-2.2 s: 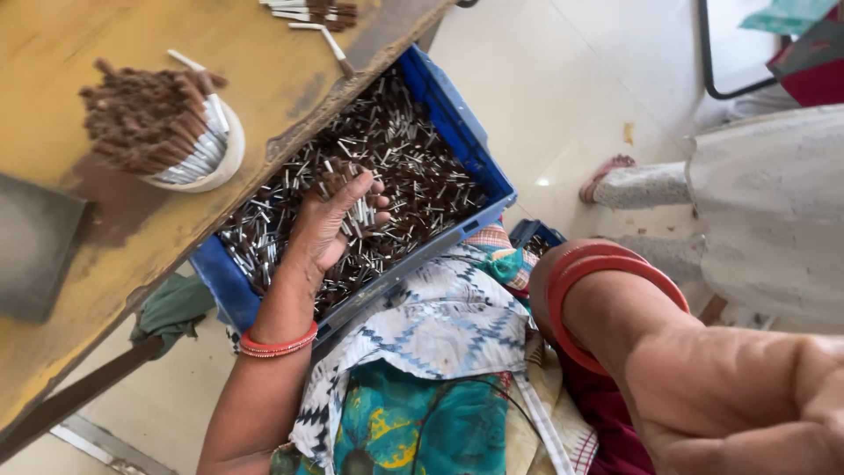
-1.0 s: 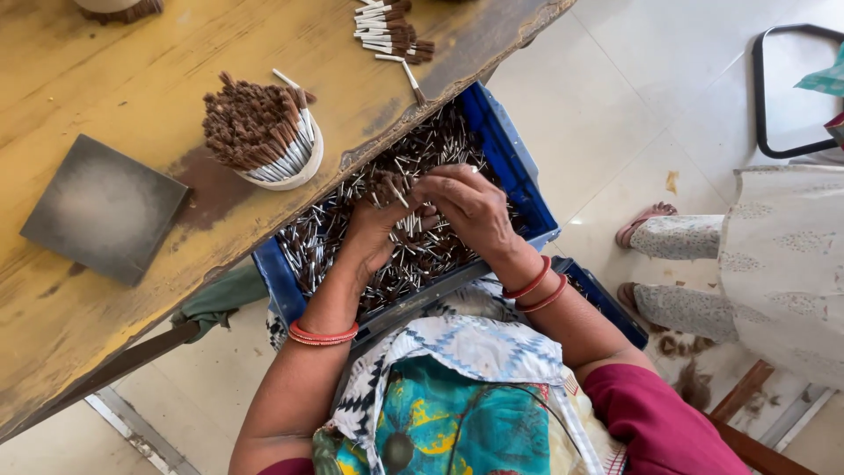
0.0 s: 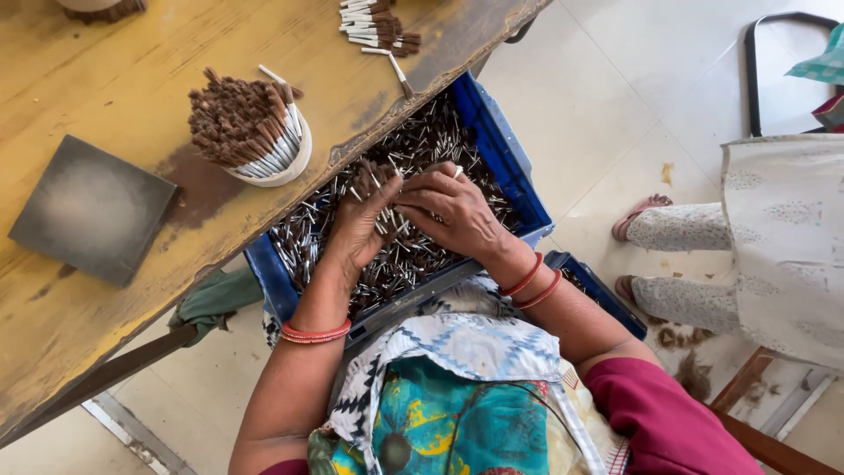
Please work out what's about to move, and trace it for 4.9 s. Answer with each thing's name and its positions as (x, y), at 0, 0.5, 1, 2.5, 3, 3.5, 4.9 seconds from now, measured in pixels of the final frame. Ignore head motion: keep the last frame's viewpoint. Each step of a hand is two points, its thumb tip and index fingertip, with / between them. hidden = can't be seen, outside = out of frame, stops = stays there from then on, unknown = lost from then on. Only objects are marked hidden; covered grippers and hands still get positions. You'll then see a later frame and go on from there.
bunch of brown-bristled brush tips: (378, 193) (386, 192) (386, 198) (376, 214) (370, 203) (362, 201) (376, 215)
left hand: (393, 183)/(392, 177) (412, 198)/(409, 189) (391, 183)/(394, 177) (399, 203)/(400, 183) (392, 209)/(386, 196) (378, 185)/(381, 175) (404, 218)/(407, 182)
right hand: (408, 210)/(403, 195) (419, 187)/(417, 173) (421, 194)/(417, 183) (380, 259)/(354, 210) (386, 229)/(371, 222) (395, 213)/(388, 205) (381, 256)/(358, 195)

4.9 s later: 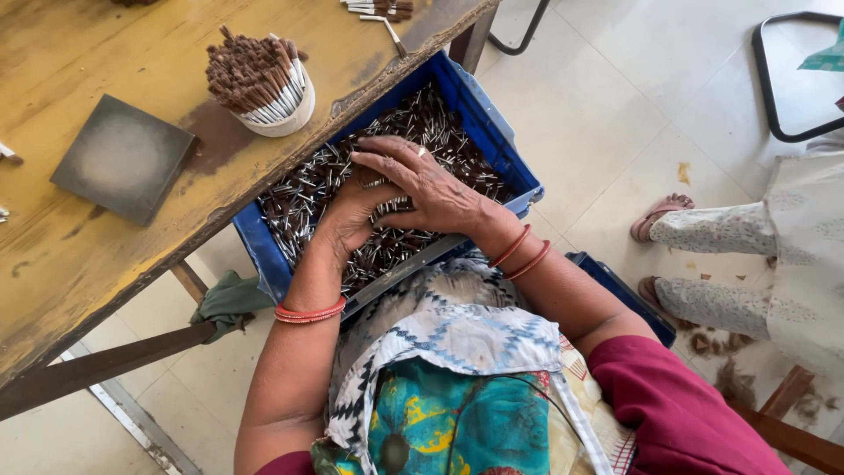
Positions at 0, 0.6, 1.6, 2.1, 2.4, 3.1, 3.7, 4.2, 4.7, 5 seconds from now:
bunch of brown-bristled brush tips: (376, 185) (359, 166) (360, 165) (382, 177) (394, 177) (365, 177) (356, 172) (348, 174) (357, 180) (358, 180)
left hand: (403, 190)/(405, 160) (389, 176)/(375, 153) (388, 167)/(380, 153) (402, 186)/(375, 121) (416, 196)/(392, 124) (391, 184)/(380, 170) (383, 181)/(370, 153) (366, 161)/(366, 156) (384, 187)/(371, 170) (380, 180)/(377, 174)
right hand: (381, 220)/(356, 157) (390, 184)/(381, 172) (387, 178)/(387, 162) (384, 176)/(380, 161) (398, 151)/(395, 147) (378, 176)/(371, 145) (375, 188)/(370, 172) (381, 178)/(379, 167) (372, 199)/(362, 184) (373, 198)/(356, 178)

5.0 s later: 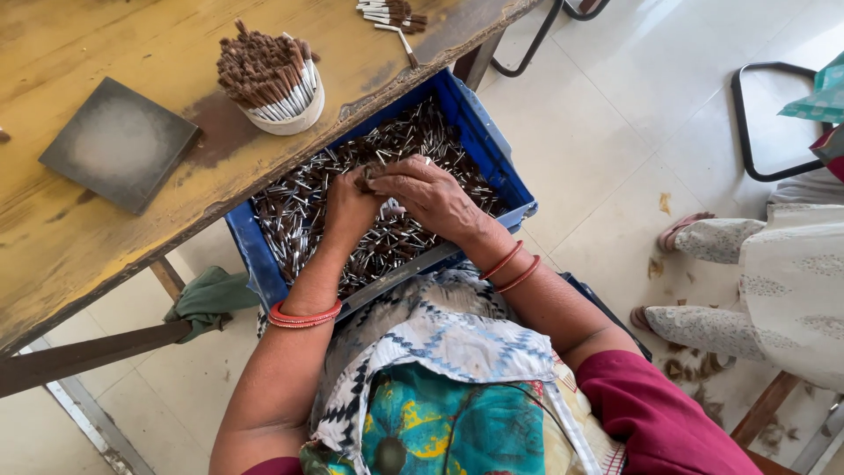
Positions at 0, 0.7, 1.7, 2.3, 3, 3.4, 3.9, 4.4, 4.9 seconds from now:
bunch of brown-bristled brush tips: (371, 181) (376, 184) (372, 174) (371, 171) (387, 193) (388, 186) (380, 179) (388, 166) (401, 175)
left hand: (390, 184)/(388, 178) (397, 185)/(401, 172) (393, 184)/(390, 170) (401, 188)/(389, 177) (414, 204)/(416, 177) (413, 196)/(418, 178) (375, 163)/(389, 159) (395, 155)/(409, 151) (418, 176)/(426, 160)
right hand: (388, 200)/(373, 178) (389, 194)/(379, 172) (390, 197)/(381, 180) (398, 181)/(393, 161) (391, 230)/(367, 171) (390, 217)/(366, 158) (386, 198)/(365, 181) (418, 153)/(408, 139) (431, 155)/(422, 136)

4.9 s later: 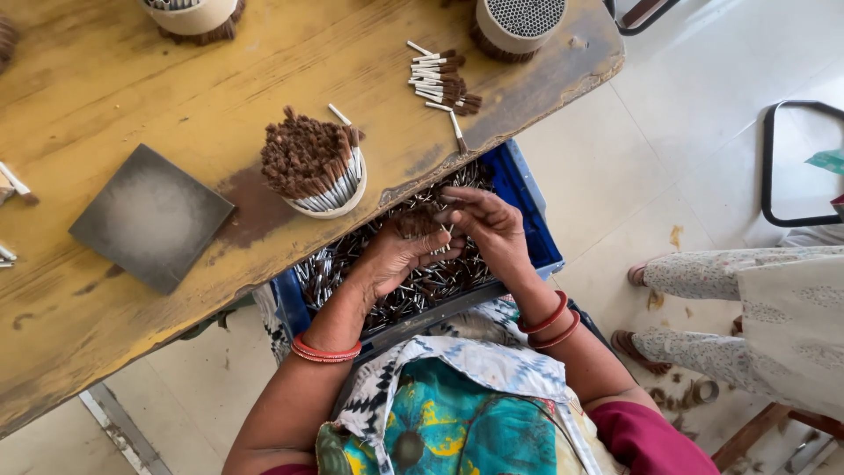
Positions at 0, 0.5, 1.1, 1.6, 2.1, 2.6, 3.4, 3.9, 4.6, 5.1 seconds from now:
bunch of brown-bristled brush tips: (425, 230) (411, 234) (421, 240) (345, 236) (257, 166) (255, 170) (272, 210) (213, 193) (200, 182) (194, 207)
left hand: (444, 236)/(451, 213) (440, 250)/(438, 217) (443, 244)/(419, 184) (356, 233)/(346, 186) (278, 147)/(275, 151) (279, 152)/(280, 151) (319, 203)/(214, 105) (230, 166)/(237, 165) (215, 154)/(218, 133) (191, 183)/(216, 151)
right hand: (458, 212)/(451, 190) (415, 272)/(397, 215) (441, 249)/(430, 209) (380, 223)/(351, 198) (333, 182)/(311, 170) (341, 170)/(323, 157) (286, 229)/(242, 200) (335, 172)/(326, 153) (324, 162)/(314, 148) (247, 227)/(244, 195)

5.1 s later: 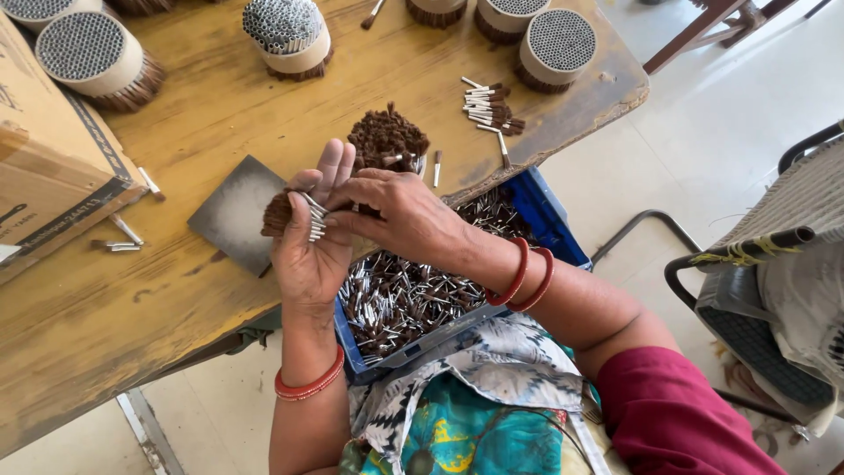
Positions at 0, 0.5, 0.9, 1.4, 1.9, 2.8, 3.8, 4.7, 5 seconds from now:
bunch of brown-bristled brush tips: (293, 215) (296, 224) (301, 220) (299, 221) (290, 221) (303, 220) (336, 223) (370, 226) (415, 166)
left hand: (292, 196)/(314, 171) (287, 201)/(319, 164) (297, 198)/(325, 168) (294, 201)/(321, 193) (274, 201)/(304, 191) (290, 199)/(319, 191) (376, 221)/(373, 196) (401, 228)/(364, 166) (420, 198)/(331, 109)
right hand: (334, 232)/(333, 207) (362, 189)/(368, 188) (357, 189)/(361, 180) (342, 218)/(342, 199) (352, 222)/(345, 196) (362, 208)/(352, 194) (361, 267)/(308, 195) (392, 244)/(364, 236) (418, 176)/(408, 168)

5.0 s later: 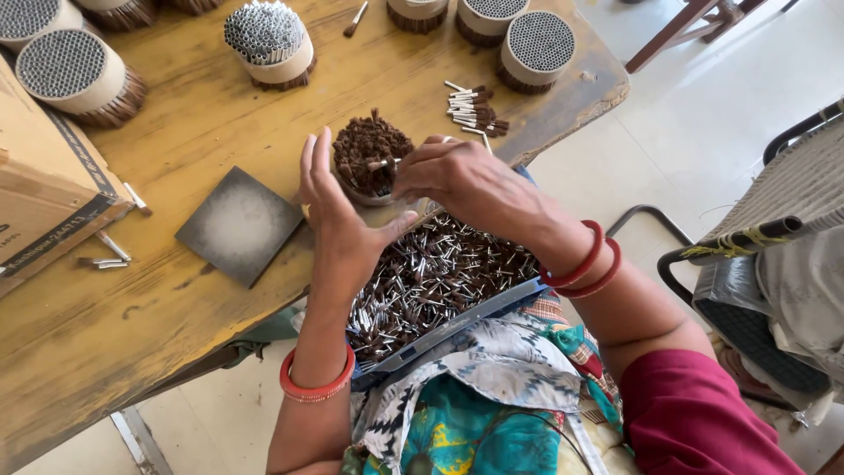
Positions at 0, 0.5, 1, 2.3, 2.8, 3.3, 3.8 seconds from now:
bunch of brown-bristled brush tips: (406, 182) (383, 184) hidden hidden hidden hidden hidden
small pile of loose brush tips: (475, 110) (475, 110) (475, 110) (401, 185) (397, 190) (457, 158) (409, 173)
left hand: (413, 212)/(321, 131) (416, 197)/(331, 121) (419, 200)/(335, 120) (413, 207)/(384, 161) (389, 194)/(383, 188) (416, 188)/(333, 118) (426, 193)/(342, 114)
right hand: (410, 192)/(399, 184) (408, 200)/(384, 194) (382, 239)/(355, 144) (419, 187)/(412, 176) (396, 214)/(383, 175) (464, 159)/(452, 156) (419, 196)/(402, 188)

